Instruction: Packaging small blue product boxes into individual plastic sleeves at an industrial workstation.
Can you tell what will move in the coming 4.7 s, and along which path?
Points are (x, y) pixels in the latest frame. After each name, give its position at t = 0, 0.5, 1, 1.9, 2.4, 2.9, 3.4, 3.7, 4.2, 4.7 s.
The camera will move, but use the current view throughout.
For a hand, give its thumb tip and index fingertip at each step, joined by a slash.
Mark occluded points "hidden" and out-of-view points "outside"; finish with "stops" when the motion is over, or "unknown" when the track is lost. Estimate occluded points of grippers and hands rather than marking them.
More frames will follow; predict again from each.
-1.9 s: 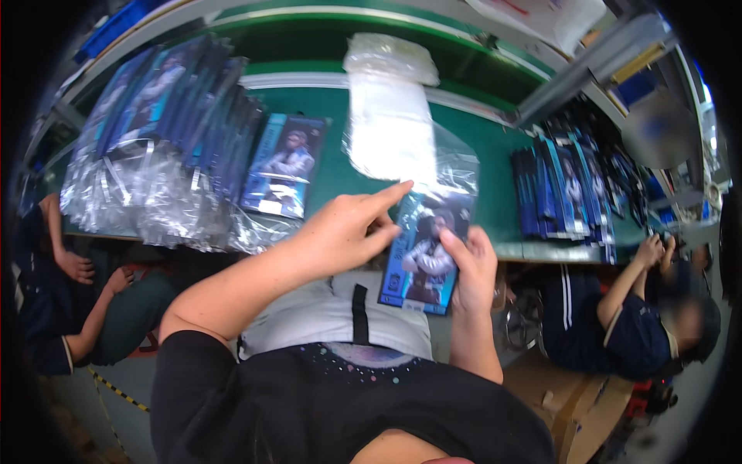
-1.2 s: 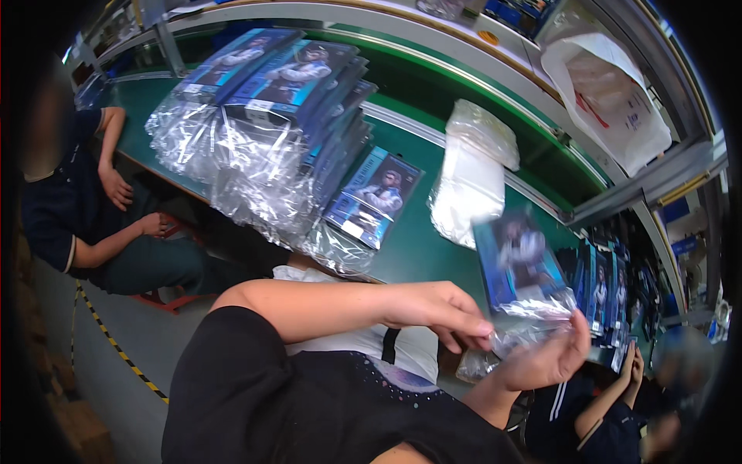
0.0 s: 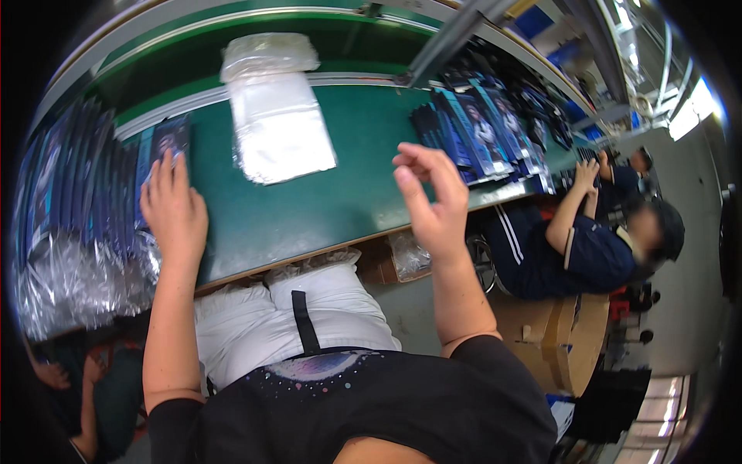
blue product box: hidden (489, 120) (450, 148) (370, 230) (384, 212) (384, 223) (361, 200) (344, 175) (407, 272) (335, 277)
clear plastic sleeve: hidden hidden (280, 123) (279, 134) (283, 142) (289, 157) (289, 177) (283, 190) (313, 182) (316, 178)
left hand: (184, 192)/(177, 155) (255, 176)/(270, 146) (272, 166)/(276, 146) (260, 172)/(273, 156) (278, 177)/(286, 164) (274, 186)/(278, 181) (262, 219)/(272, 209) (254, 236)/(255, 232) (280, 221)/(275, 220) (281, 213)/(279, 207)
right hand: (402, 172)/(404, 149) (474, 118)/(504, 109) (481, 119)/(403, 122) (382, 208)/(342, 178) (389, 195)/(352, 175) (392, 203)/(353, 186) (373, 185)/(349, 188) (362, 160)/(349, 154) (409, 246)/(370, 205) (349, 255)/(318, 221)

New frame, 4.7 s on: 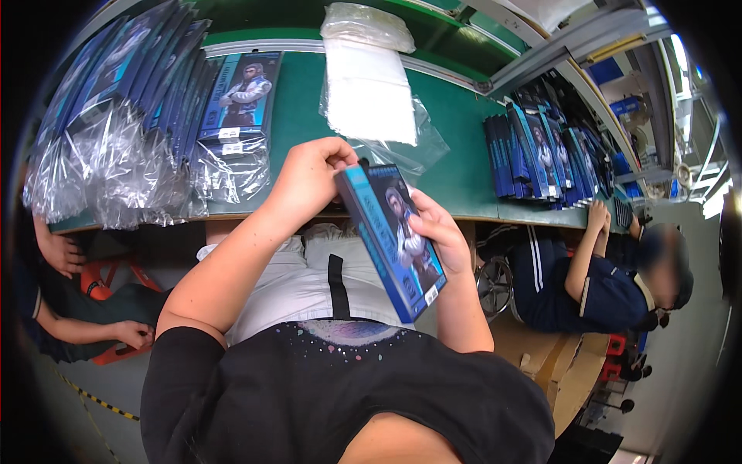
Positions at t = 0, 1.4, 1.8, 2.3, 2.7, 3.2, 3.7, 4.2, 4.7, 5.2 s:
blue product box: (392, 240) (379, 254) (398, 241) (406, 221) (408, 204) (423, 104) (370, 135) (333, 173) (228, 93) (238, 98)
clear plastic sleeve: (397, 145) (386, 170) (384, 165) (406, 172) (411, 168) (425, 116) (373, 149) (319, 176) (232, 109) (242, 112)
left hand: (354, 167)/(353, 161) (346, 151)/(343, 152) (338, 166)/(339, 158) (360, 181)/(381, 165) (395, 160)/(392, 158) (420, 194)/(431, 187) (365, 158)/(383, 158) (278, 168)/(308, 138) (277, 135)/(253, 92) (281, 152)/(278, 120)
right hand: (415, 221)/(388, 185) (395, 235)/(388, 186) (412, 223)/(408, 175) (421, 205)/(427, 178) (425, 215)/(430, 210) (429, 188)/(489, 139) (365, 212)/(369, 156) (443, 146)/(459, 164) (376, 63)/(362, 48) (270, 52)/(269, 57)

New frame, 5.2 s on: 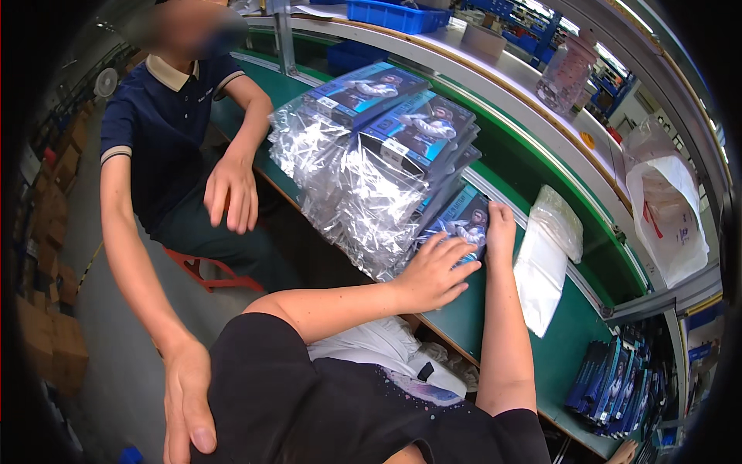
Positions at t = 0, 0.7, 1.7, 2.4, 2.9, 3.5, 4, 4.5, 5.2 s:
blue product box: hidden hidden (521, 371) (510, 351) (502, 342) (491, 323) (545, 403) (485, 224) (464, 221)
clear plastic sleeve: hidden (541, 283) (544, 288) (547, 284) (547, 287) (511, 285) (549, 402) (504, 256) (493, 268)
left hand: (462, 287)/(477, 266) (509, 308)/(520, 305) (522, 294)/(527, 291) (520, 283)/(520, 281) (507, 291)/(517, 288) (507, 291)/(507, 286) (519, 371)/(522, 366) (471, 249)/(487, 218) (502, 299)/(515, 297)
right hand: (493, 202)/(487, 202) (634, 364)/(643, 357) (550, 365)/(534, 341) (531, 339)/(532, 312) (521, 334)/(534, 315) (491, 353)/(505, 333) (568, 411)/(584, 397) (599, 363)/(622, 357) (550, 363)/(584, 358)

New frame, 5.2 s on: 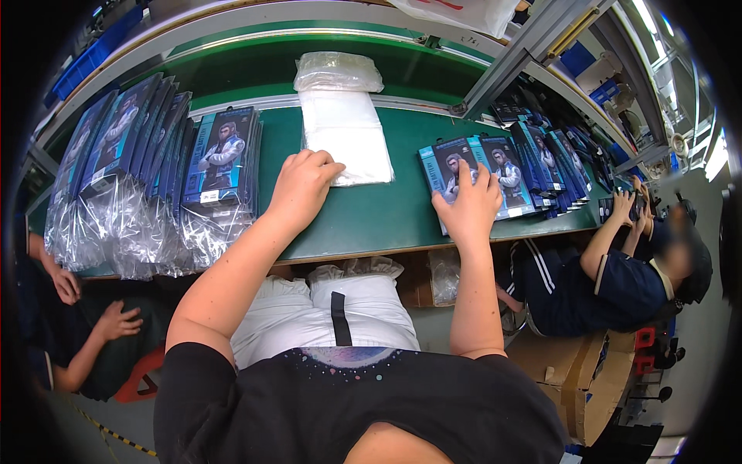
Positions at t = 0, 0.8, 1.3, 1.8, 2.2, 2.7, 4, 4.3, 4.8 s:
blue product box: (452, 180) (420, 210) (376, 231) (370, 226) (374, 226) (332, 201) (191, 167) stops
blue product box: hidden (454, 198) (454, 198) (454, 198) (454, 198) (454, 198) (433, 202) (432, 205) (403, 262)
clear plastic sleeve: (345, 139) (347, 143) (347, 144) (347, 145) (358, 171) (317, 172) (194, 180) stops
left hand: (328, 180)/(339, 168) (332, 173)/(335, 163) (329, 175)/(329, 174) (315, 183)/(322, 172) (340, 208)/(344, 195) (321, 178)/(327, 168) (327, 194)/(341, 184) (345, 195)/(346, 187) (346, 189)/(341, 186)
right hand: (438, 193)/(469, 164) (437, 197)/(424, 176) (382, 204)/(366, 182) (378, 207)/(381, 175) (389, 212)/(396, 201) (363, 267)/(375, 192) (424, 212)/(449, 183) (475, 206)/(461, 180) (417, 239)/(386, 206)

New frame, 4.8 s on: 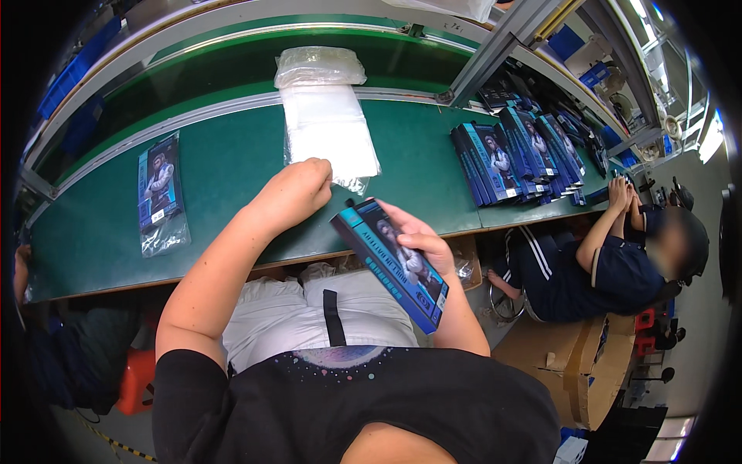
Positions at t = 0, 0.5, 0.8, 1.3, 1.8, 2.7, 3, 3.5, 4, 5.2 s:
blue product box: (391, 264) (375, 247) (370, 240) (362, 234) (328, 204) (194, 128) (159, 168) stops
blue product box: hidden hidden hidden (487, 163) (487, 163) (487, 163) (485, 164) (447, 173) (423, 225) (358, 230)
clear plastic sleeve: (334, 145) (343, 143) (336, 147) (342, 169) (313, 175) (191, 139) (157, 185) stops
left hand: (328, 188)/(323, 185) (323, 176)/(321, 173) (314, 189)/(319, 183) (324, 223)/(340, 193) (304, 169)/(315, 165) (192, 185)/(180, 158) (174, 188)/(153, 168) (299, 186)/(315, 168) (312, 175)/(322, 161) (294, 169)/(302, 163)
right hand: (405, 238)/(371, 203) (385, 217)/(366, 185) (379, 217)/(377, 181) (382, 209)/(386, 207) (351, 272)/(368, 192) (418, 171)/(437, 134) (458, 168)/(490, 145) (416, 187)/(456, 151) (469, 171)/(435, 163) (360, 194)/(349, 178)

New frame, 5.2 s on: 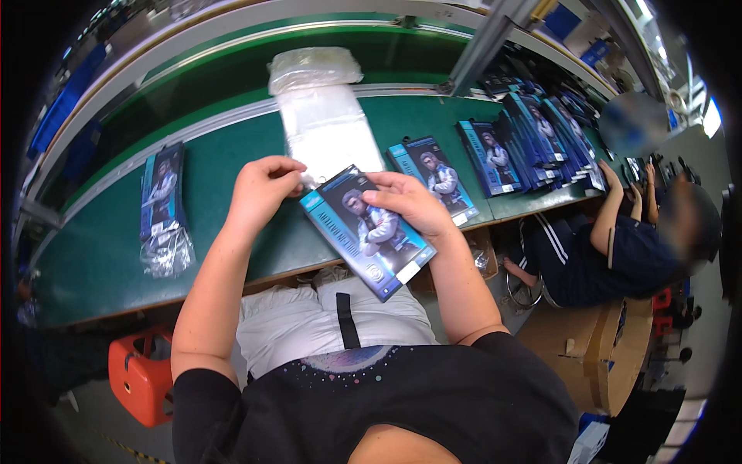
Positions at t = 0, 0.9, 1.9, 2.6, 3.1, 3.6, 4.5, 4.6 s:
blue product box: (368, 232) (300, 215) (158, 137) (161, 191) stops
blue product box: (434, 181) (434, 181) (434, 181) (429, 181) (371, 259) (370, 244) (359, 244) (360, 239)
clear plastic sleeve: (333, 145) (281, 164) (159, 148) (163, 212) stops
clear plastic sleeve: hidden hidden (358, 143) (331, 146) (338, 143) (336, 147) (327, 159) (331, 164)
left hand: (298, 178)/(305, 170) (267, 165)/(275, 156) (173, 195)/(159, 172) (305, 195)/(319, 178) (319, 181)/(319, 172) (304, 180)/(307, 176) (301, 214)/(315, 199) (308, 225)/(320, 211)
right hand: (366, 196)/(353, 181) (326, 231)/(331, 183) (321, 292)/(303, 223) (404, 192)/(448, 156) (382, 229)/(356, 204) (375, 216)/(366, 184) (366, 214)/(366, 197) (370, 214)/(374, 204)

